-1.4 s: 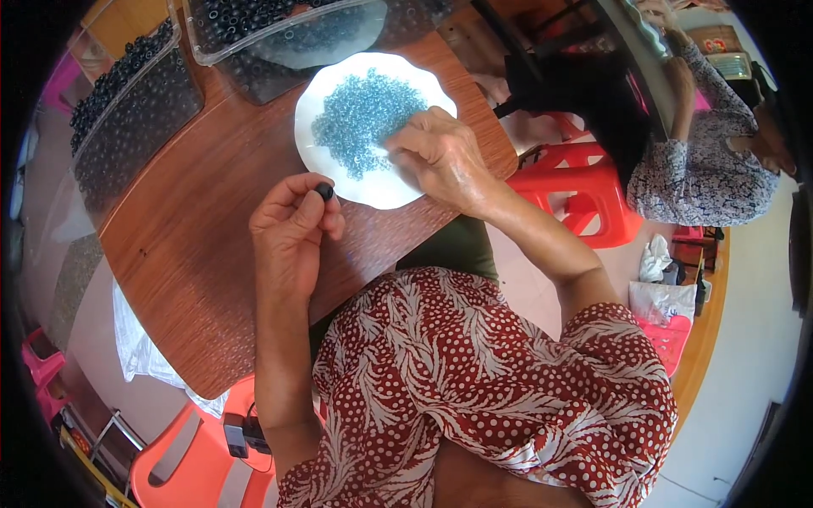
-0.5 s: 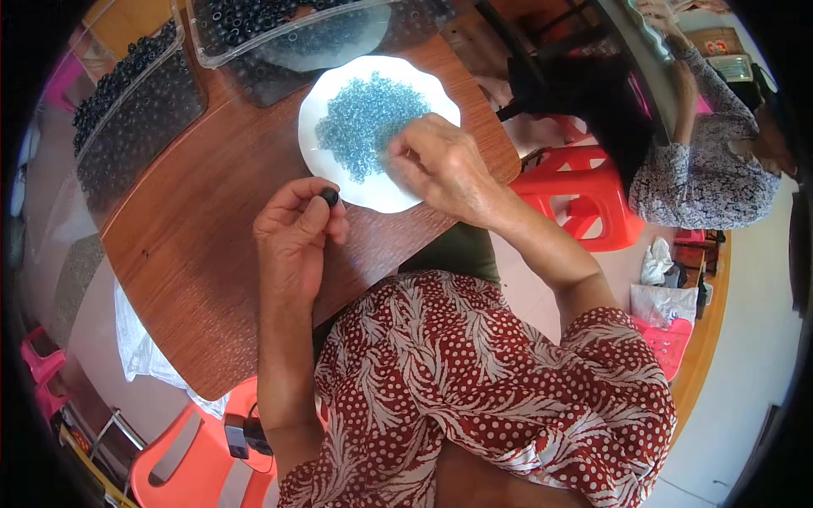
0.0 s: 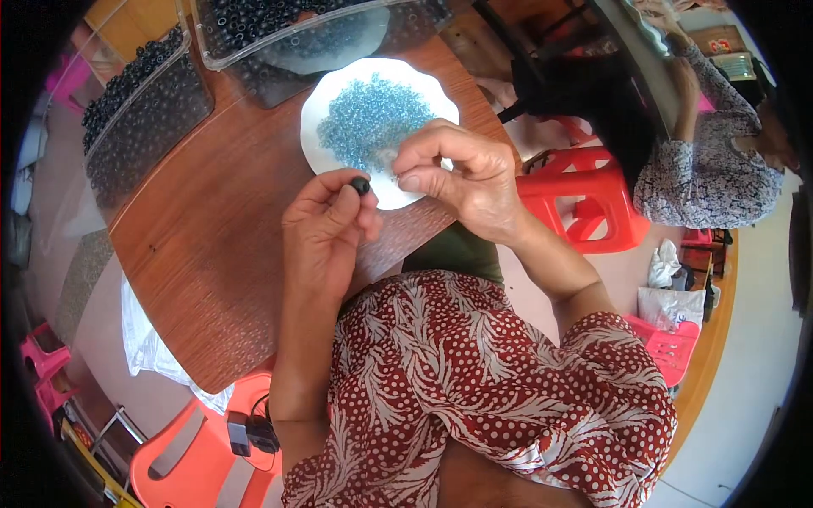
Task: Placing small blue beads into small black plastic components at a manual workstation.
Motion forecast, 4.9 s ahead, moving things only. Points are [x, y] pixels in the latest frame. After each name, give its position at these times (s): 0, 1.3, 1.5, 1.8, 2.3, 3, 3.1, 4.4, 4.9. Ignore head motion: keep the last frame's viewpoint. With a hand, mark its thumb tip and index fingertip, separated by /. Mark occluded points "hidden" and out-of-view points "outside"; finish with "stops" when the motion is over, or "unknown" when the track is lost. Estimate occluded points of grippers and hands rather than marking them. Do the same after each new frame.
round black plastic shell: [360, 185] [372, 179] [360, 164] [355, 169] [351, 174] [356, 178] [357, 180] [395, 194] [403, 202]
small black plastic insert: hidden hidden hidden hidden hidden outside [336, 21] [412, 201] [415, 204]
left hand: [351, 189]/[360, 176] [370, 180]/[380, 168] [355, 167]/[364, 156] [347, 171]/[357, 162] [345, 180]/[358, 171] [354, 183]/[361, 171] [356, 181]/[360, 168] [389, 199]/[395, 181] [399, 204]/[402, 193]
right hand: [406, 183]/[403, 172] [380, 177]/[395, 161] [372, 162]/[383, 146] [382, 112]/[376, 99] [311, 23]/[305, 24] outside [345, 19]/[331, 8] [421, 208]/[422, 192] [422, 211]/[424, 194]

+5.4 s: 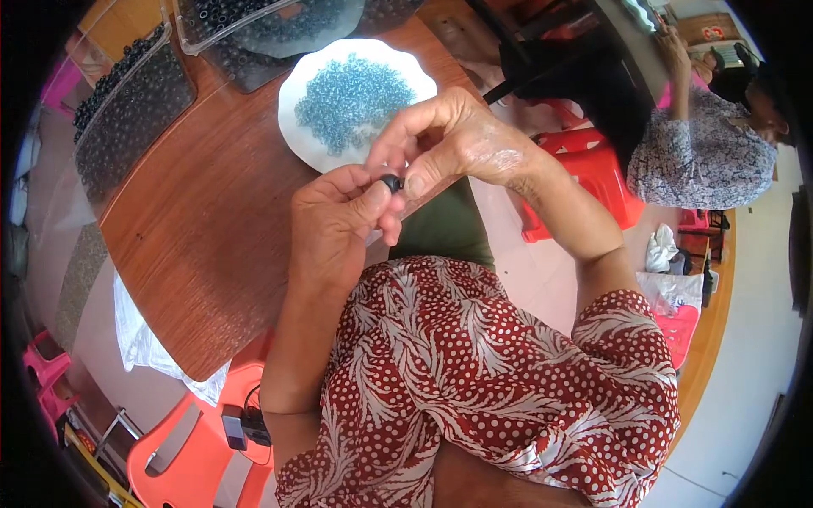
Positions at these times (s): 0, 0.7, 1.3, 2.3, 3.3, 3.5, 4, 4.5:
round black plastic shell: [390, 183] [398, 205] [301, 190] hidden hidden hidden hidden hidden
round black plastic shell: hidden hidden hidden hidden [304, 12] [314, 72] [342, 115] [327, 113]
left hand: [383, 181]/[390, 175] [395, 200]/[400, 195] [296, 196]/[299, 175] [313, 164]/[303, 136] [304, 125]/[297, 102] [311, 102]/[303, 75] [331, 117]/[337, 97] [320, 114]/[331, 101]
right hand: [404, 194]/[383, 168] [408, 213]/[389, 201] [382, 173]/[350, 144] [285, 15]/[275, 18] [323, 21]/[306, 2] [337, 81]/[320, 58] [364, 116]/[337, 94] [349, 113]/[325, 94]

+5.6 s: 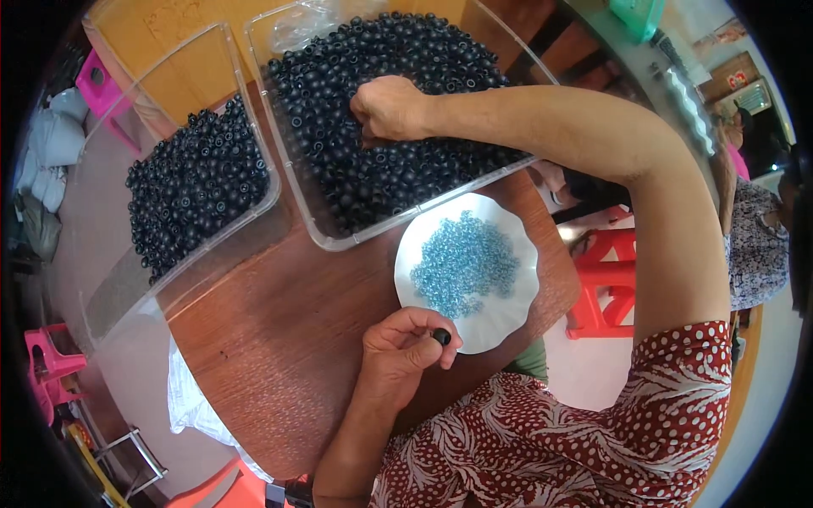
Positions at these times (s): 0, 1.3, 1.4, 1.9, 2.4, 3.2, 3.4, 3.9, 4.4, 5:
round black plastic shell: [441, 337] [437, 310] [448, 321] [488, 343] [493, 351] [468, 338] [453, 343] [430, 331] [438, 331] [431, 331]
small black plastic insert: hidden hidden [488, 304] [507, 355] [506, 362] [467, 357] [459, 356] [437, 345] [444, 345] [437, 346]
left hand: [439, 342]/[446, 329] [434, 318]/[434, 296] [442, 329]/[443, 308] [481, 349]/[487, 330] [486, 356]/[494, 337] [461, 344]/[464, 328] [450, 350]/[453, 336] [426, 335]/[430, 324] [433, 336]/[435, 324] [426, 336]/[430, 325]
right hand: [371, 137]/[373, 125] [510, 282]/[504, 269] [500, 308]/[496, 293] [517, 356]/[518, 344] [513, 364]/[518, 357] [486, 363]/[490, 360] [497, 344]/[498, 334] [485, 294]/[484, 291] [496, 297]/[496, 292] [484, 290]/[475, 288]

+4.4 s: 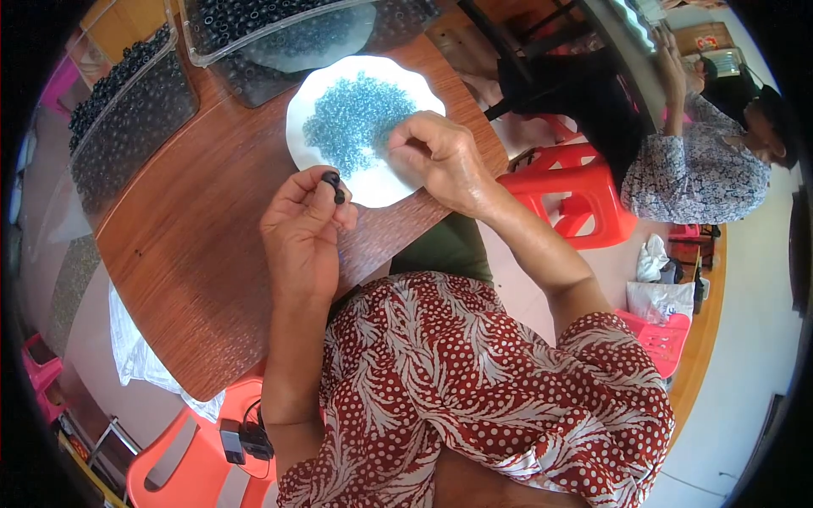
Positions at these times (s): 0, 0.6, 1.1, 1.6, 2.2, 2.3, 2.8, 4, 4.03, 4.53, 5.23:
round black plastic shell: [330, 178] [323, 181] [323, 181] [343, 176] [340, 175] [341, 176] [328, 177] [373, 180] [373, 181] [377, 190] [367, 165]
small black plastic insert: [339, 196] [332, 198] [332, 199] [351, 194] [348, 193] [348, 194] [337, 196] [378, 201] [378, 202] [383, 214] [387, 187]
left hand: [324, 183]/[328, 173] [317, 184]/[323, 175] [318, 184]/[323, 176] [336, 182]/[341, 169] [333, 182]/[340, 171] [332, 182]/[339, 171] [324, 182]/[330, 172] [366, 182]/[373, 169] [366, 183]/[373, 170] [375, 191]/[378, 178] [359, 170]/[364, 155]
right hand: [400, 150]/[398, 142] [393, 153]/[380, 148] [395, 155]/[386, 150] [398, 165]/[401, 157] [394, 146]/[389, 132] [394, 145]/[389, 134] [392, 156]/[391, 151] [393, 186]/[398, 178] [392, 188]/[397, 180] [387, 198]/[395, 181] [380, 201]/[385, 174]

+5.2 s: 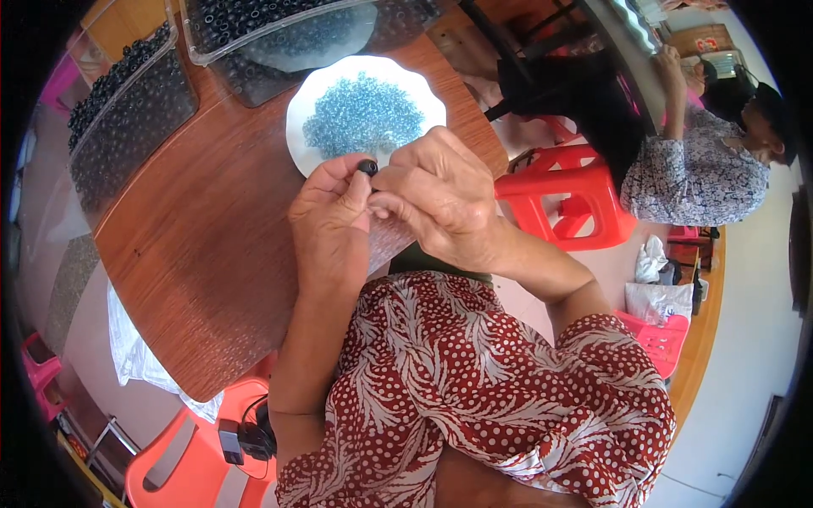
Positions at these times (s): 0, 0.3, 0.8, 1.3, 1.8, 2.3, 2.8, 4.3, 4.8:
round black plastic shell: [367, 166] [366, 167] [375, 175] [377, 181] [387, 195] [379, 206] hidden hidden hidden
left hand: [359, 171]/[364, 156] [361, 175]/[369, 158] [367, 180]/[376, 165] [376, 187]/[379, 171] [382, 195]/[385, 185] [379, 208]/[383, 203] unknown
right hand: [380, 203]/[386, 176] [403, 184]/[397, 167] [402, 182]/[395, 167] [397, 183]/[394, 169] [399, 204]/[379, 185] [390, 215]/[373, 195] [419, 168]/[404, 159] [387, 156]/[379, 146] [389, 165]/[389, 156]

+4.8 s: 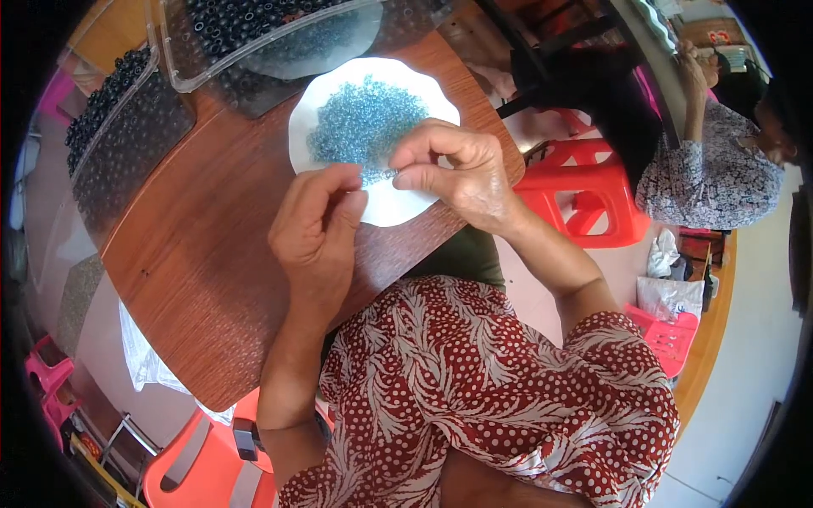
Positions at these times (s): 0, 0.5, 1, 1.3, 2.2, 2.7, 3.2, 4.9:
small clump of blue beads: [391, 171] [378, 182] [373, 172] [373, 174] [372, 176] [367, 185] [376, 176] [379, 184]
left hand: [359, 191]/[355, 177] [371, 182]/[367, 171] [371, 178]/[356, 155] [366, 182]/[349, 153] [366, 184]/[353, 157] [353, 175]/[348, 157] [369, 183]/[369, 171] [370, 182]/[374, 181]
right hand: [399, 181]/[398, 172] [388, 184]/[387, 175] [387, 174]/[389, 168] [380, 182]/[385, 171] [383, 176]/[382, 172] [383, 188]/[382, 176] [387, 182]/[385, 169] [394, 187]/[392, 170]

